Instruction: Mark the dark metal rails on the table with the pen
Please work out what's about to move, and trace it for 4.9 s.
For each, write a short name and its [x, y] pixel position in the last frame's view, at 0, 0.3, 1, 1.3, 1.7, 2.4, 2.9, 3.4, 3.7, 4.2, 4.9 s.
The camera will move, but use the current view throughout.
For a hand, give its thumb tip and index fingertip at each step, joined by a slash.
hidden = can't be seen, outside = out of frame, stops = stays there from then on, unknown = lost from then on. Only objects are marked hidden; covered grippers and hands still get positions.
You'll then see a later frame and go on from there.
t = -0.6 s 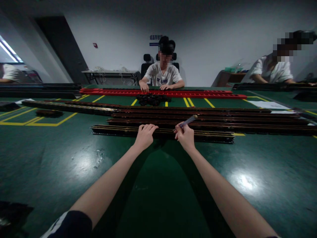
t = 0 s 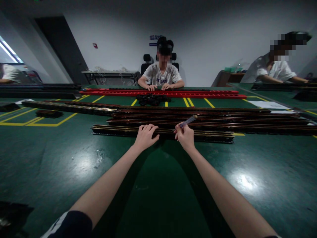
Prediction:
long dark metal rail: [162, 134] [162, 134] [160, 133] [159, 133] [158, 133] [156, 133] [154, 133] [154, 133] [152, 133] [150, 133] [150, 132]
left hand: [158, 134]/[157, 128] [157, 134]/[157, 128] [154, 132]/[157, 128] [154, 133]/[157, 128] [154, 132]/[157, 128] [152, 132]/[157, 128] [152, 133]/[157, 128] [158, 134]/[158, 128] [156, 133]/[157, 128] [154, 133]/[157, 128] [154, 132]/[157, 128]

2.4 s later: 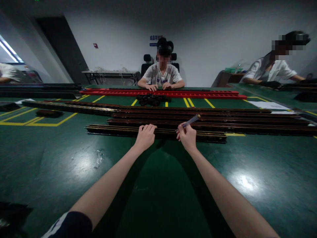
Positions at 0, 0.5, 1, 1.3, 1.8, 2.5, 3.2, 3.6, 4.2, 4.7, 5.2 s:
long dark metal rail: [156, 134] [155, 134] [154, 134] [153, 134] [150, 133] [150, 133] [147, 133] [147, 132] [145, 132] stops

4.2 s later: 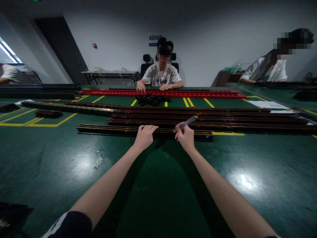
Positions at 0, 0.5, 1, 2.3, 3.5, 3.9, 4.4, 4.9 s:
long dark metal rail: [145, 132] [144, 132] [144, 132] [140, 132] [137, 132] stops
left hand: [150, 132]/[158, 128] [157, 134]/[158, 127] [157, 133]/[158, 128] [153, 133]/[157, 127] [150, 133]/[157, 128] [156, 134]/[158, 128] stops

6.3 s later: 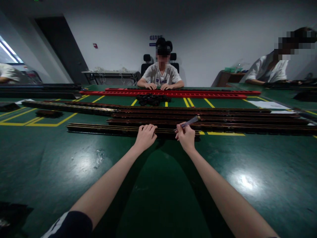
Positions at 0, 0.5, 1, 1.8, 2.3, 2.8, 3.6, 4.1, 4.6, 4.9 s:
long dark metal rail: [132, 132] [131, 131] [131, 131] [129, 131] [129, 131] [129, 131] [126, 131] stops

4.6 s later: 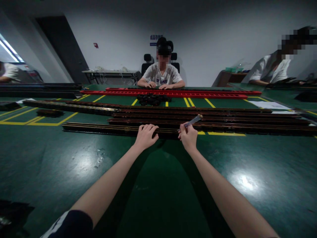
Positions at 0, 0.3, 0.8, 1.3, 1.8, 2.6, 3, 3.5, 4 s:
left hand: [157, 133]/[158, 128] [157, 133]/[158, 128] [157, 133]/[158, 128] [154, 132]/[158, 127] [153, 132]/[158, 128] [153, 132]/[157, 128] [153, 132]/[158, 128] [153, 132]/[158, 128] [150, 133]/[158, 127]

